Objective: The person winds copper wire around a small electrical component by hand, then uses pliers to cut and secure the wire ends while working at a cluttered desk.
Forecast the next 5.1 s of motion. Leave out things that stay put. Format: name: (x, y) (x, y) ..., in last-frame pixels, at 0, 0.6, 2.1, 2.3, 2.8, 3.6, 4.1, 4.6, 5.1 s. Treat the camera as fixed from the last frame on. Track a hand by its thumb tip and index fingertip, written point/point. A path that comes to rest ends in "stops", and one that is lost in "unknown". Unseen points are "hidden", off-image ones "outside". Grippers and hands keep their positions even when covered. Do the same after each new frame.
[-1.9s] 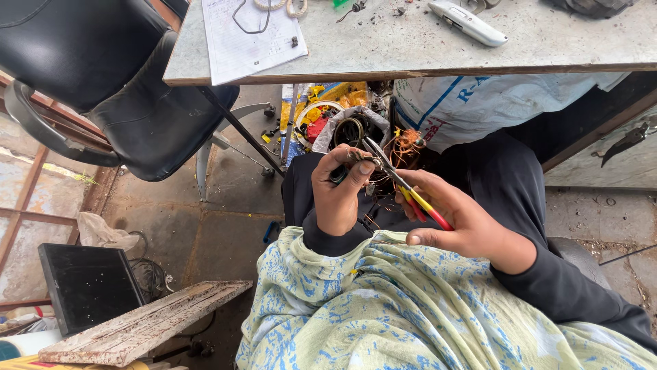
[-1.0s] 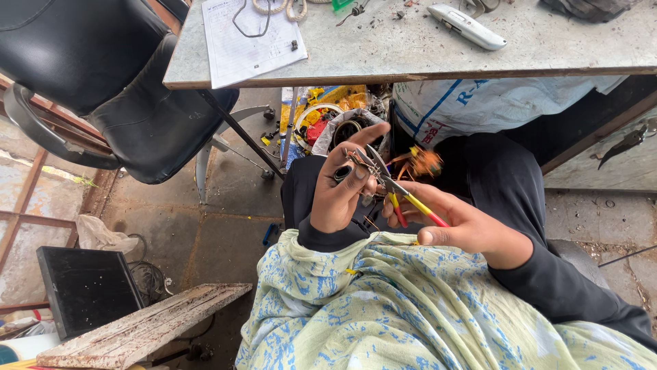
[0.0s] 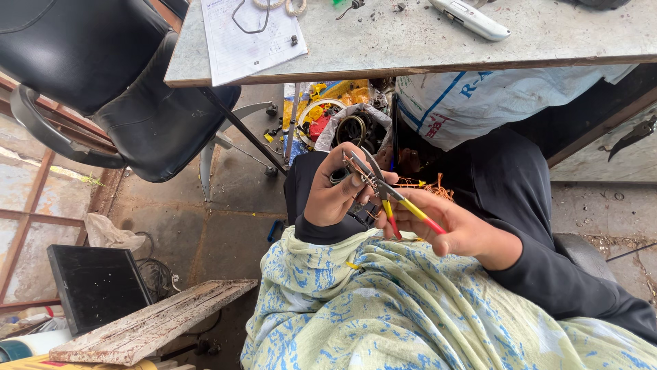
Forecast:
pliers with red and yellow handles: (388, 192) (404, 180) (470, 103) (464, 112) (448, 106) (439, 66) stops
small teal cylindrical electrical component: (345, 174) (321, 152) (414, 69) (421, 94) (410, 90) (404, 48) (400, 49) (405, 47) (408, 48)
tangle of copper wire: (436, 191) (412, 158) (444, 136) (453, 140) (428, 141) (411, 121) hidden hidden hidden
left hand: (358, 177)/(362, 168) (312, 137)/(315, 130) (423, 44)/(434, 35) (429, 70)/(442, 58) (423, 75)/(425, 73) (421, 39)/(423, 40) (424, 38)/(422, 28) (434, 41)/(427, 35) (438, 41)/(430, 36)
right hand: (441, 244)/(385, 200) (465, 219)/(404, 186) (476, 142)/(464, 105) (460, 152)/(458, 108) (435, 143)/(446, 101) (439, 89)/(434, 75) (428, 92)/(435, 73) (434, 92)/(436, 70) (436, 91)/(431, 77)

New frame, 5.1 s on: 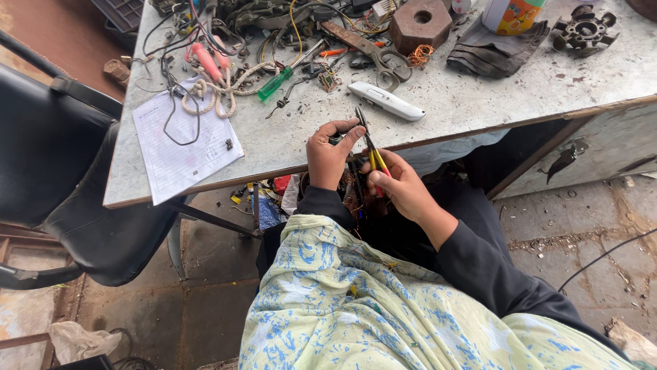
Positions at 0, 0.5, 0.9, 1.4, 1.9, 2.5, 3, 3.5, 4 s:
pliers with red and yellow handles: (371, 147) (370, 151) (372, 151) (371, 150) (387, 165) (413, 167) (377, 212) (374, 171) (355, 123)
small teal cylindrical electrical component: (337, 138) (335, 137) (335, 138) (337, 137) (325, 131) (304, 144) (336, 187) (339, 153) (326, 104)
tangle of copper wire: hidden hidden hidden hidden hidden hidden (372, 227) (367, 213) hidden
left hand: (362, 129)/(355, 123) (360, 127)/(354, 124) (361, 128)/(354, 126) (360, 126)/(353, 128) (344, 114)/(340, 122) (302, 134)/(299, 121) (343, 196)/(333, 168) (346, 161)/(340, 135) (335, 111)/(330, 93)
right hand: (372, 174)/(367, 153) (373, 180)/(368, 153) (378, 169)/(371, 156) (381, 165)/(368, 158) (395, 181)/(384, 170) (422, 189)/(408, 165) (377, 239)/(378, 198) (375, 191)/(372, 167) (358, 131)/(349, 123)

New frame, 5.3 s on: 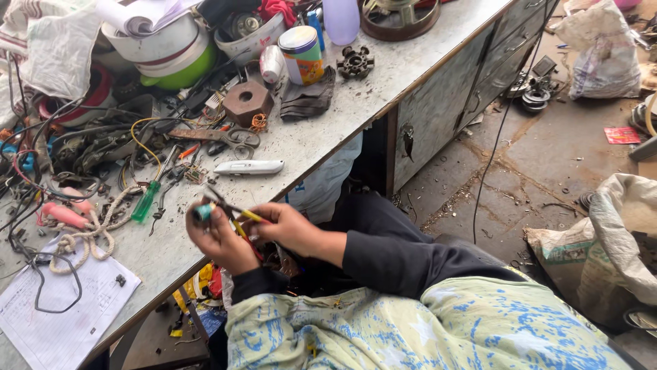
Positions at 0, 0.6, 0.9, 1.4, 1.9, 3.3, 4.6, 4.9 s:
pliers with red and yellow handles: (233, 212) (258, 282) (270, 296) (268, 300) (276, 301) (281, 292) (291, 289) (288, 291)
small teal cylindrical electrical component: (203, 213) (224, 288) (235, 305) (249, 313) (236, 306) (255, 293) (256, 295) (257, 300)
left hand: (215, 213)/(195, 207) (238, 287)/(215, 278) (243, 310)/(224, 294) (265, 298)/(242, 299) (250, 301)/(233, 292) (267, 286)/(252, 283) (269, 293)/(263, 278) (271, 296)/(266, 283)
right hand: (252, 230)/(242, 220) (286, 288)/(267, 291) (295, 293)/(275, 314) (288, 314)/(273, 310) (290, 312)/(274, 291) (325, 310)/(285, 283) (299, 299)/(291, 262) (310, 298)/(289, 265)

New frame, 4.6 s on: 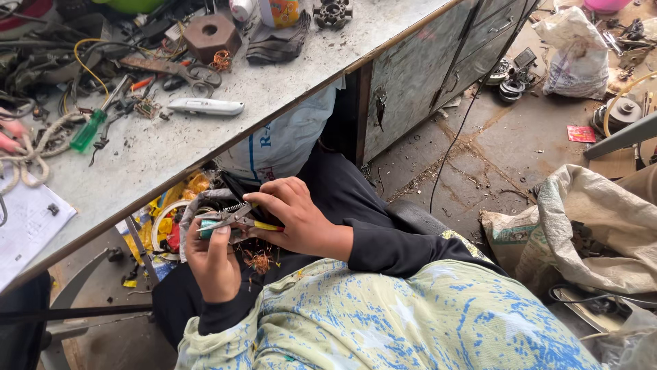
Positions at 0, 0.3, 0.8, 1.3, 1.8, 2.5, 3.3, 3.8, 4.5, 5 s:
pliers with red and yellow handles: (242, 218) (239, 221) (246, 229) (257, 212) (253, 187) (265, 84) stops
small teal cylindrical electrical component: (208, 228) (209, 232) (214, 238) (223, 222) (228, 216) (214, 215) (240, 244) (247, 287) (227, 294) (239, 293)
tangle of copper wire: (260, 263) (260, 263) (260, 263) (260, 263) (260, 263) (249, 235) (272, 276) (289, 308) stops
left hand: (222, 228)/(217, 213) (223, 230)/(219, 217) (225, 235)/(223, 220) (232, 225)/(233, 210) (223, 216)/(228, 200) (219, 223)/(212, 206) (255, 252)/(233, 235) (260, 298)/(235, 278) (237, 304)/(230, 270) (248, 295)/(243, 266)
right hand: (252, 234)/(247, 195) (263, 236)/(245, 201) (259, 241)/(247, 215) (259, 224)/(253, 200) (254, 198)/(253, 173) (255, 140)/(251, 136) (263, 243)/(255, 234) (274, 270)/(268, 267) (253, 280)/(248, 273) (248, 288)/(243, 285)

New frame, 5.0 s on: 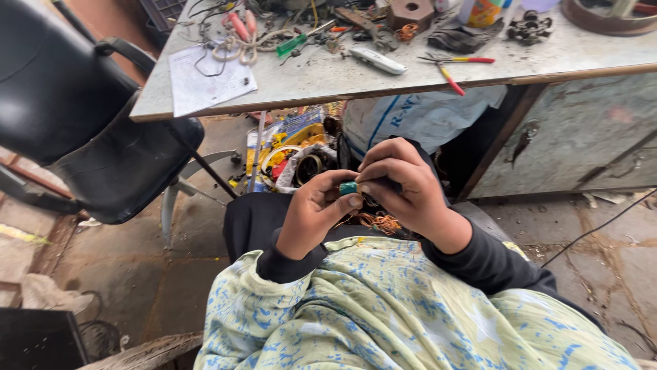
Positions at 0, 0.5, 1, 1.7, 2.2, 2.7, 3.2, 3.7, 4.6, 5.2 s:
small teal cylindrical electrical component: (350, 189) (347, 179) (348, 161) (358, 159) (356, 166) (359, 173) (359, 182) (377, 173) (371, 161) (364, 164)
left hand: (353, 197)/(358, 177) (351, 188)/(345, 178) (351, 168)/(340, 152) (360, 167)/(357, 150) (367, 175)/(356, 156) (368, 184)/(353, 161) (344, 188)/(354, 174) (384, 186)/(383, 158) (363, 171)/(369, 155) (353, 170)/(361, 161)
right hand: (362, 186)/(363, 178) (359, 175)/(366, 159) (372, 173)/(381, 154) (383, 185)/(382, 167) (392, 158)/(380, 157) (379, 171)/(382, 157) (393, 197)/(390, 187) (403, 174)/(401, 163) (389, 180)/(394, 165) (383, 185)/(386, 168)

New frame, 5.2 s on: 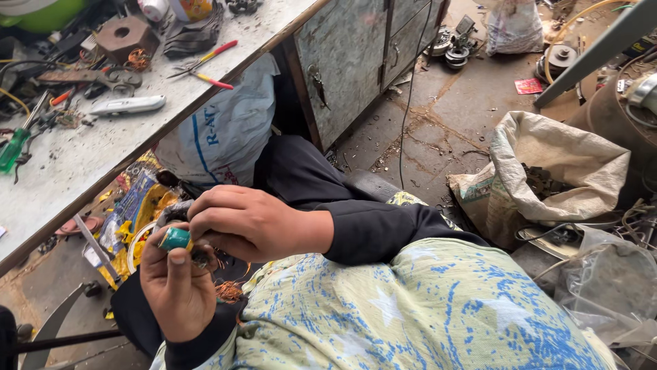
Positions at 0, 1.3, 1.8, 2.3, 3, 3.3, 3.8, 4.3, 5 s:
small teal cylindrical electrical component: (177, 239) (106, 275) (72, 299) (66, 341) (199, 286) (186, 290) (201, 290) (206, 274) (198, 269)
tangle of copper wire: (230, 292) (230, 292) (230, 292) (170, 311) (218, 318) (218, 318) (218, 318) (218, 318) (214, 307)
left hand: (173, 250)/(180, 231) (106, 287)/(100, 272) (69, 309)/(69, 301) (62, 334)/(80, 323) (201, 286)/(198, 289) (189, 287)/(189, 285) (204, 287)/(204, 290) (209, 272)/(213, 276) (194, 267)/(201, 258)

